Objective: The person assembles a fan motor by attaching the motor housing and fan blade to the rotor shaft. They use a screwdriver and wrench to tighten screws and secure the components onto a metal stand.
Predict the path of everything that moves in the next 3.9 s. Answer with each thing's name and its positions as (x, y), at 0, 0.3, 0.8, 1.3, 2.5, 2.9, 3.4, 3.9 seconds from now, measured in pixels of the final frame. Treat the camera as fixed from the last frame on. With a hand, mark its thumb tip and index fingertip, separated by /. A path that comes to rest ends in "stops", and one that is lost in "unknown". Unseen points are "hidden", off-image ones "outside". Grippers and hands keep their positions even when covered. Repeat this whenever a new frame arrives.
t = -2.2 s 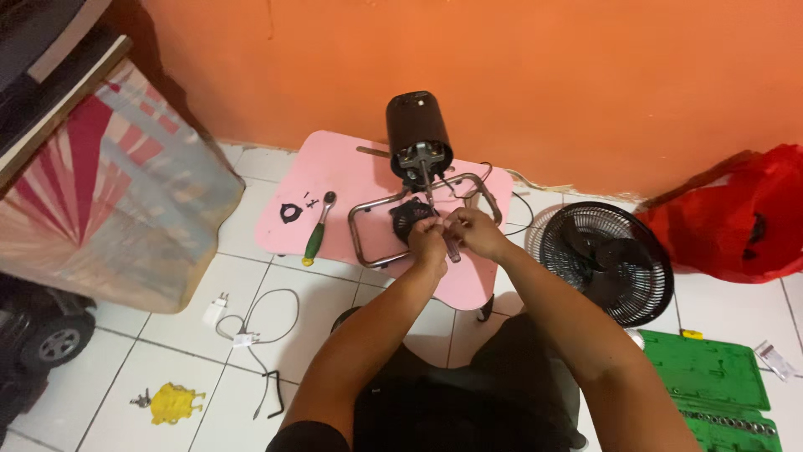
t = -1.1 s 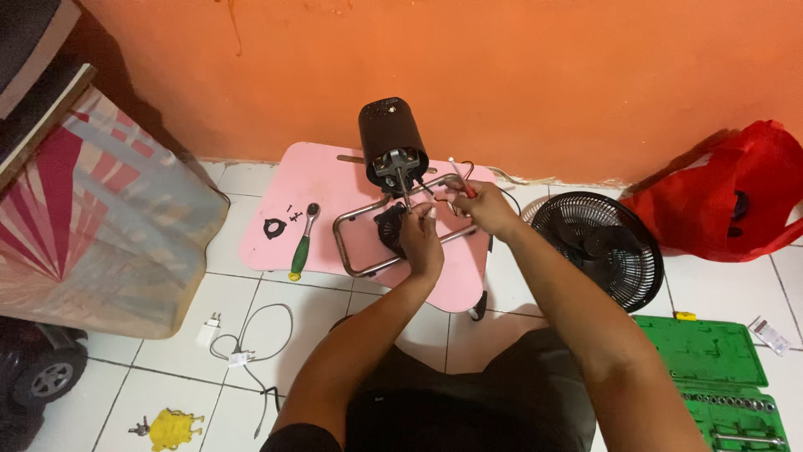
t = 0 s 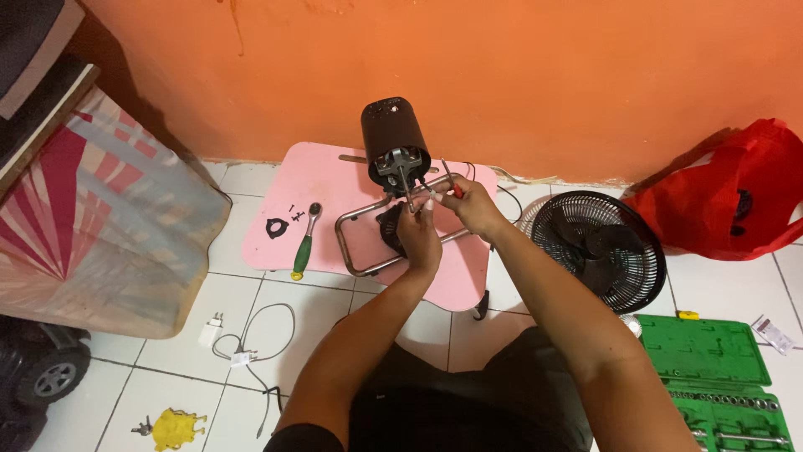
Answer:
black vented motor cover: (393, 229) (393, 229) (393, 229) (403, 234) (424, 231) (419, 219) (414, 211) (411, 200)
left hand: (428, 200)/(429, 197) (429, 199)/(425, 196) (429, 196)/(427, 197) (425, 200)/(428, 199) (419, 245)/(417, 226) (415, 207)/(408, 180) (407, 193)/(398, 171) (400, 184)/(391, 164)
right hand: (435, 197)/(435, 195) (435, 198)/(436, 198) (434, 196)/(434, 200) (430, 196)/(433, 198) (438, 183)/(444, 189) (446, 184)/(447, 190) (448, 190)/(450, 197) (444, 193)/(447, 197)

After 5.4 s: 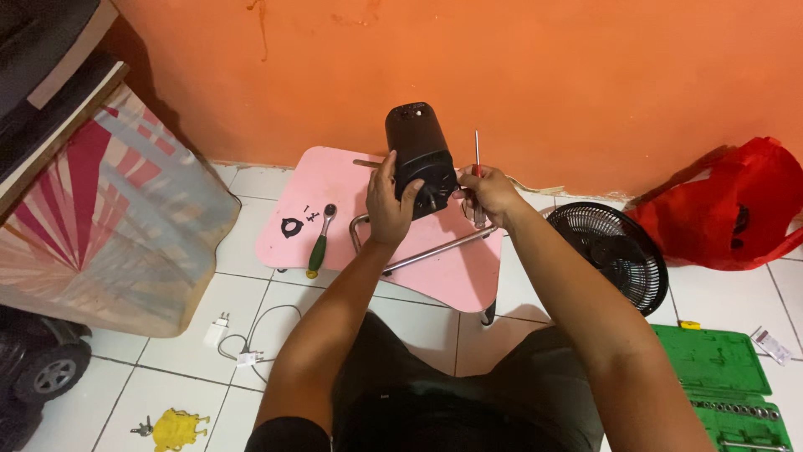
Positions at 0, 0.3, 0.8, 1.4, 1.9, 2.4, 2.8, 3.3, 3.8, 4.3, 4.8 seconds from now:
black vented motor cover: (429, 185) (426, 185) (425, 181) (426, 181) (427, 191) (457, 231) (456, 224) (444, 215) (452, 225) (453, 227) (456, 233)
red and clear handled screwdriver: (477, 175) (476, 174) (476, 175) (478, 174) (477, 174) (474, 177) (478, 182) (484, 181) stops
left hand: (420, 181)/(392, 153) (414, 182)/(394, 157) (413, 178)/(393, 159) (414, 181)/(395, 162) (407, 191)/(400, 176) (426, 242)/(431, 234) (433, 240)/(437, 234) (439, 234)/(426, 202) (435, 230)/(437, 205) (444, 215)/(433, 207) (452, 208)/(442, 200)
right hand: (462, 176)/(462, 178) (459, 175)/(459, 178) (461, 177)/(459, 180) (462, 176)/(462, 181) (461, 176)/(462, 180) (454, 182)/(454, 188) (456, 191)/(462, 196) (460, 187)/(459, 193) (467, 187)/(465, 194) stops

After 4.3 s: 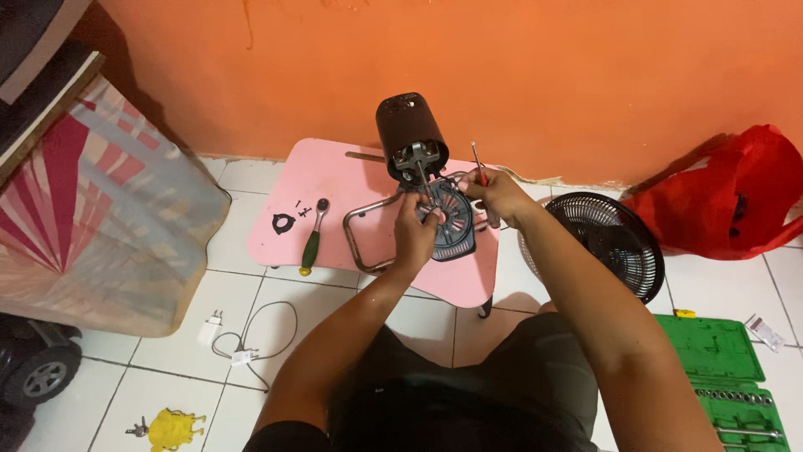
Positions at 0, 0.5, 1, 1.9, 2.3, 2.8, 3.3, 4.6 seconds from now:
left hand: (439, 210)/(427, 202) (447, 202)/(436, 195) (443, 199)/(435, 193) (445, 198)/(437, 192) (446, 199)/(438, 190) (444, 199)/(430, 192) (451, 196)/(437, 192) (441, 199)/(437, 204)
right hand: (462, 185)/(463, 190) (459, 185)/(465, 188) (459, 186)/(468, 190) (457, 188)/(462, 192) (456, 190)/(460, 195) (452, 191)/(459, 196) (457, 183)/(467, 187) (489, 188)/(471, 181)

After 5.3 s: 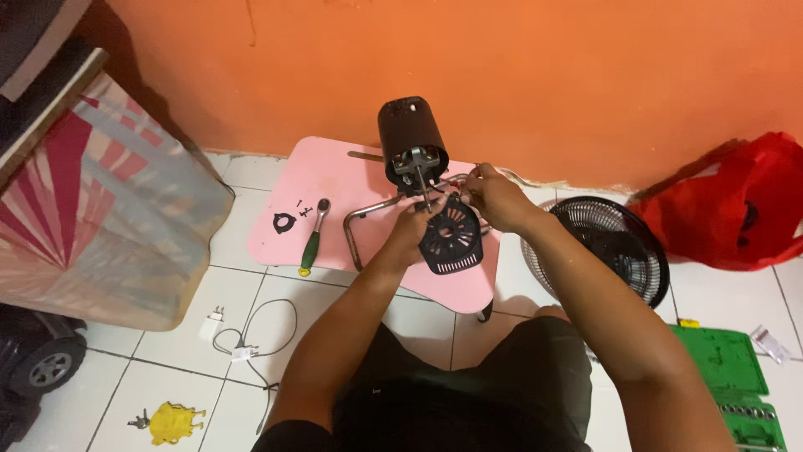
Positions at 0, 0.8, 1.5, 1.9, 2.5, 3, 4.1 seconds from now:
black vented motor cover: (450, 236) (448, 233) (444, 239) (445, 242) (444, 241) (432, 243) (435, 244)
left hand: (443, 195)/(450, 197) (442, 194)/(446, 194) (447, 198)/(450, 208) (448, 200)/(451, 207) (445, 200)/(448, 206) (432, 211)/(419, 207) (442, 203)/(438, 197)
right hand: (463, 198)/(460, 190) (464, 189)/(451, 185) (465, 199)/(454, 201) (456, 192)/(453, 199) (450, 195)/(450, 197) (453, 193)/(455, 197) (441, 197)/(442, 200)

